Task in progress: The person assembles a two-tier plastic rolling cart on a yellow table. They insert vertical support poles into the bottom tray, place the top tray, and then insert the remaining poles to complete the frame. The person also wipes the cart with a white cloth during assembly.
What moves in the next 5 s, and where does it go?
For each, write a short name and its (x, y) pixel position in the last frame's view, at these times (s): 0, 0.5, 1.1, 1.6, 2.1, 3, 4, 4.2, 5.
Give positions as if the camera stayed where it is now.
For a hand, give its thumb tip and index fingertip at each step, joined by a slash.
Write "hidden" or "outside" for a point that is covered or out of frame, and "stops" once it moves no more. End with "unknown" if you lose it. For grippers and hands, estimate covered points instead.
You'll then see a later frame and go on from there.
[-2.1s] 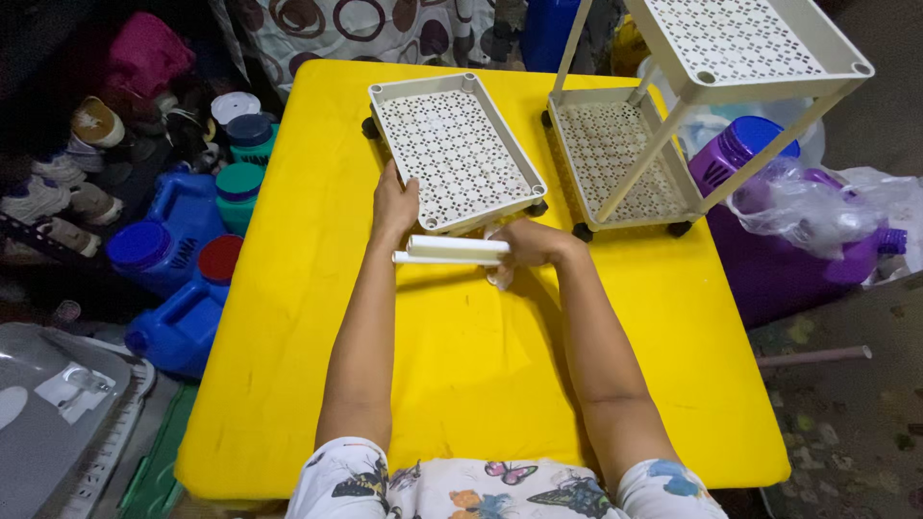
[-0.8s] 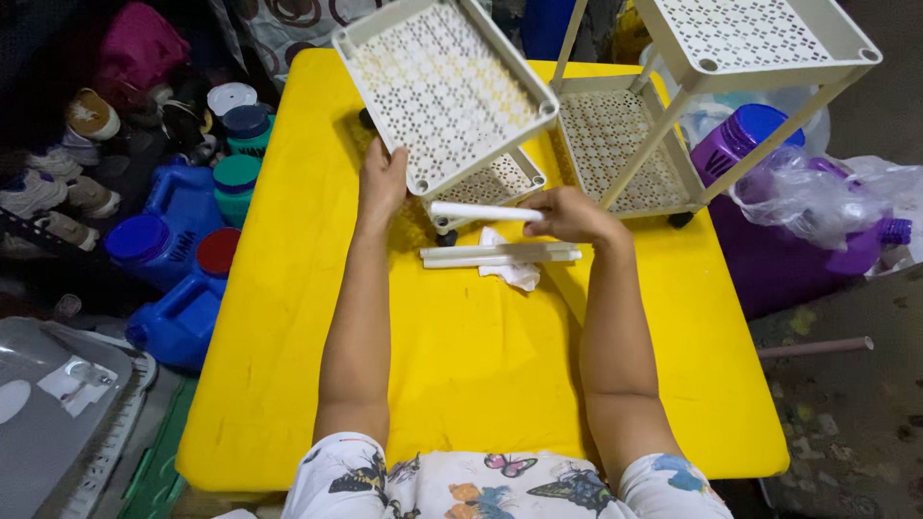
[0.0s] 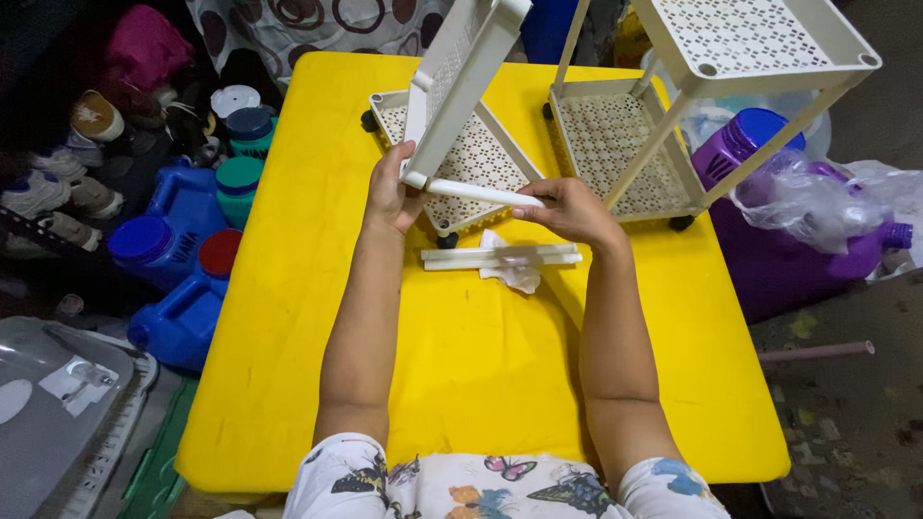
white perforated tray without wheels: (459, 75) (444, 75) (442, 72) (441, 62) (488, 48) (448, 39) (453, 25) (447, 29) (429, 23)
perforated tray with black wheels: (464, 159) (464, 159) (464, 159) (464, 159) (464, 159) (453, 158) (443, 150) stops
white plastic pole: (493, 195) (488, 190) (477, 193) (467, 184) (474, 176) (428, 169) (398, 144) (384, 144) (367, 138)
left hand: (405, 145)/(418, 143) (398, 142)/(409, 126) (403, 144)/(415, 127) (391, 123)/(400, 98) (472, 190)/(470, 147) (436, 171)/(431, 143) (401, 155)/(393, 122) (390, 154)/(384, 118) (373, 149)/(362, 110)
right hand: (516, 213)/(519, 203) (514, 208)/(518, 195) (507, 210)/(504, 209) (493, 207)/(490, 188) (475, 204)/(471, 189) (489, 224)/(479, 198) (458, 230)/(450, 215) (469, 217)/(462, 199) (494, 233)/(491, 225)

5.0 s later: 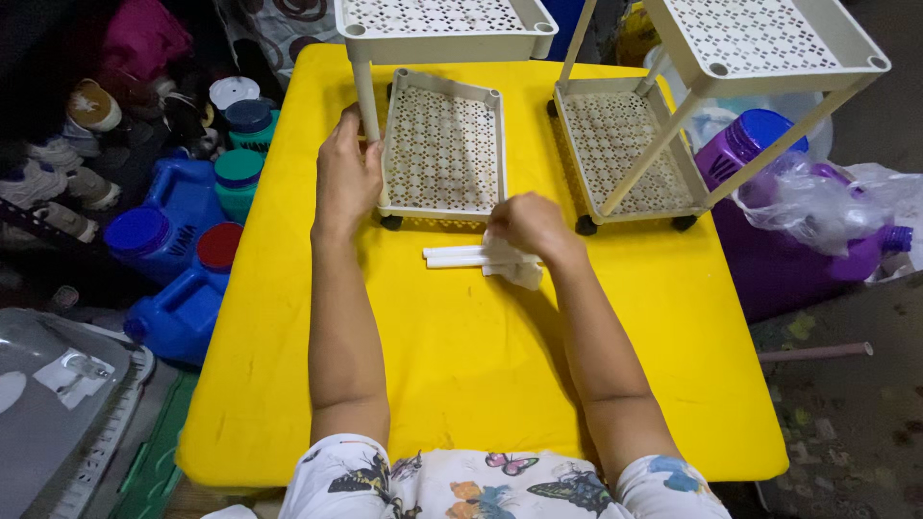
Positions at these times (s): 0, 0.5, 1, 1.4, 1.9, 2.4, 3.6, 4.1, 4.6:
white plastic pole: (479, 252) (488, 254) (549, 157) (589, 142) (588, 143) (558, 152) (532, 148) (562, 148) (564, 147)
left hand: (378, 144)/(367, 104) (377, 143)/(367, 111) (379, 142)/(367, 111) (380, 143)/(368, 111) (378, 144)/(368, 114) (381, 145)/(370, 113) (453, 126)/(446, 109) (518, 50)/(529, 21) (528, 73)/(539, 27)
right hand: (497, 231)/(494, 223) (500, 256)/(493, 248) (539, 174)/(545, 163) (577, 155)/(586, 146) (568, 156)/(579, 147) (539, 166)/(549, 150) (511, 170)/(517, 153) stops

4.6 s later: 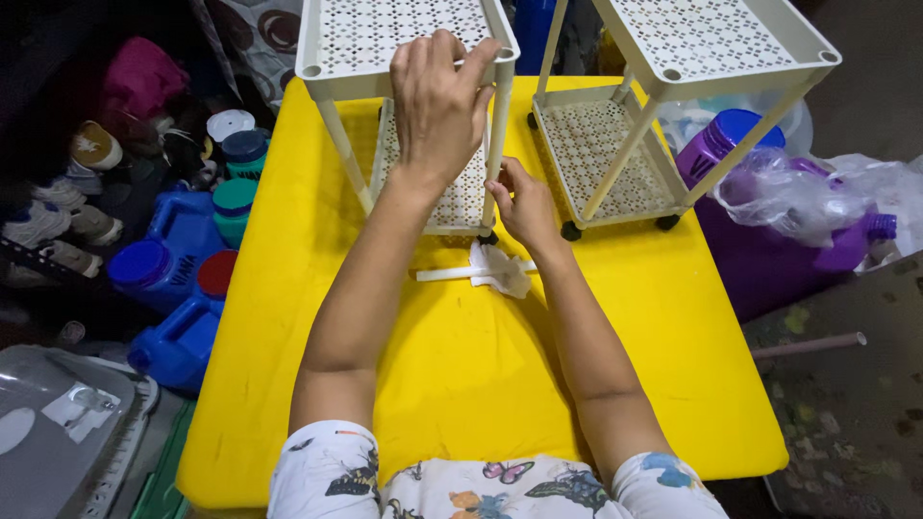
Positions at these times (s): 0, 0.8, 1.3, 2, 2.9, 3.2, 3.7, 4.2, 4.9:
white perforated tray without wheels: (401, 26) (402, 27) (409, 26) (414, 29) (396, 33) (379, 35) (351, 35) (368, 42) (362, 45)
perforated tray with black wheels: (437, 173) (437, 173) (437, 173) (427, 165) (404, 159) (406, 164) (389, 167) (390, 183) (388, 196)
white plastic pole: (346, 156) (346, 156) (346, 156) (351, 157) (301, 124) (284, 124) (254, 103) (267, 119) (284, 139)
white plastic pole: (495, 156) (494, 157) (494, 157) (496, 152) (434, 166) (406, 171) (330, 168) (298, 184) (270, 188)
white plastic pole: (489, 271) (489, 271) (489, 271) (489, 271) (489, 271) (489, 271) (489, 269) (505, 227) (541, 175)
left hand: (491, 87)/(496, 44) (499, 94)/(499, 50) (499, 101)/(503, 61) (501, 175)/(485, 152) (443, 189)/(434, 163) (417, 193)/(407, 161) (344, 192)/(328, 161) (311, 205)/(303, 173) (287, 210)/(279, 182)
right hand: (487, 184)/(494, 165) (485, 182)/(489, 159) (486, 186)/(491, 165) (491, 195)/(491, 186) (476, 218)/(477, 200) (477, 232)/(479, 218) (474, 282)/(467, 267) (498, 228)/(499, 215) (536, 165)/(534, 152)

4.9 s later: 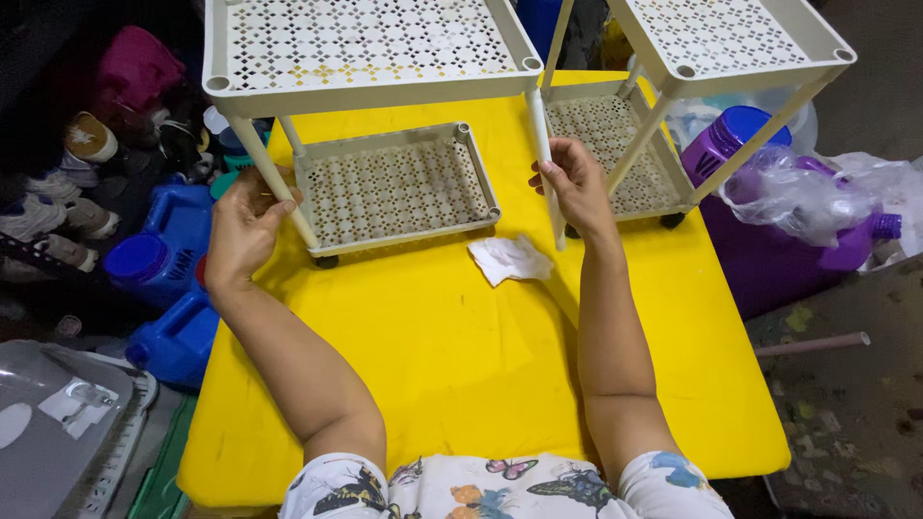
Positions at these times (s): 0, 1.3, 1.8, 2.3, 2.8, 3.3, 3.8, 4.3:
white plastic pole: (548, 173) (528, 170) (525, 172) (526, 174) (521, 171) (517, 171) (509, 176) (510, 181)
left hand: (290, 205)/(283, 176) (462, 149)/(457, 120) (510, 99)/(518, 69) (521, 111)/(528, 75) (522, 117)/(532, 91) (480, 249)/(487, 225) (484, 252)/(485, 232) (482, 252)/(485, 234)
right hand: (542, 163)/(541, 149) (525, 168)/(529, 154) (519, 168)/(525, 151) (522, 170)/(525, 153) (520, 166)/(525, 147) (518, 164)/(523, 144) (511, 170)/(515, 152) (513, 178)/(518, 157)

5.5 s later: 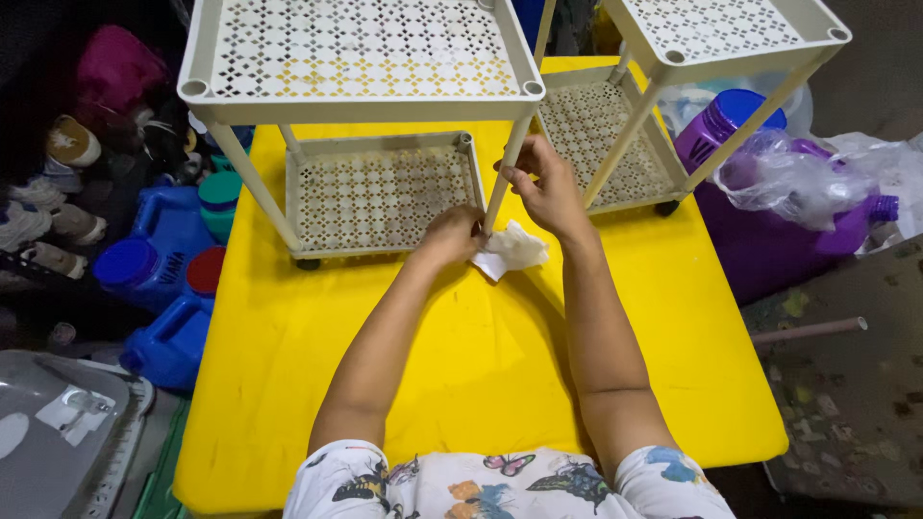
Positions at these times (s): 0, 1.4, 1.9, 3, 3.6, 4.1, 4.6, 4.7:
white perforated tray without wheels: (362, 43) (362, 43) (362, 43) (381, 53) (373, 52) (364, 43) (346, 46) (346, 46)
white plastic pole: (287, 137) (287, 137) (287, 137) (291, 160) (273, 156) (254, 136) (238, 138) (238, 138)
white plastic pole: (255, 189) (255, 189) (255, 189) (296, 212) (320, 222) (353, 215) (298, 183) (298, 183)
white plastic pole: (503, 172) (506, 175) (505, 176) (525, 161) (522, 138) (508, 110) (499, 121) (499, 121)
left hand: (483, 238)/(482, 228) (429, 256)/(431, 242) (407, 256)/(412, 242) (437, 255)/(433, 238) (443, 233)/(444, 227) (459, 232)/(457, 206) (402, 236)/(383, 231) (371, 218)/(343, 223)
right hand: (507, 170)/(510, 151) (510, 173)/(512, 153) (510, 172)/(512, 155) (528, 163)/(535, 133) (525, 179)/(540, 136) (517, 206)/(522, 180) stops

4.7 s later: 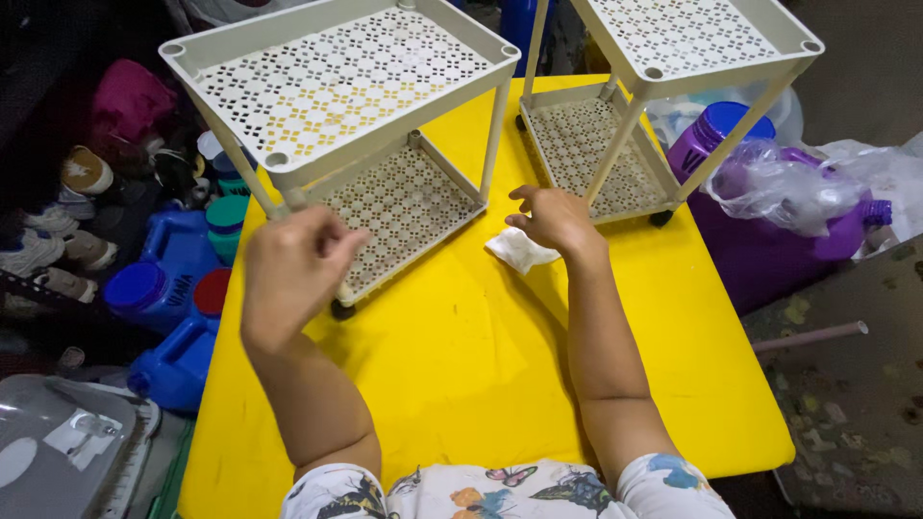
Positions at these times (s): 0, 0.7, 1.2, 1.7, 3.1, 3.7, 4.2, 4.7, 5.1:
white perforated tray without wheels: (343, 75) (375, 55) (461, 36) stops
perforated tray with black wheels: (387, 211) (404, 195) (456, 174) stops
white plastic pole: (238, 163) (265, 145) (380, 159) (387, 163) (396, 168) stops
white plastic pole: (296, 202) (365, 217) (518, 178) (524, 178) (530, 170) stops
white plastic pole: (492, 141) (508, 122) (514, 126) (511, 122) (503, 118) stops
crumpled white cloth: (519, 249) (519, 249) (523, 254) (521, 258) (514, 269) (505, 267) (510, 275) (506, 268) (507, 263)
left hand: (366, 237)/(339, 243) (372, 241)/(372, 228) (482, 233)/(491, 208) (478, 243)/(495, 235) (490, 239)/(503, 223) stops
right hand: (511, 222)/(516, 196) (513, 232)/(522, 210) (527, 257)/(529, 233) (535, 257)/(538, 244) (526, 254)/(532, 246) (526, 253)/(534, 247) (526, 254)/(535, 249) (529, 257)/(537, 250) (534, 246)/(544, 243)

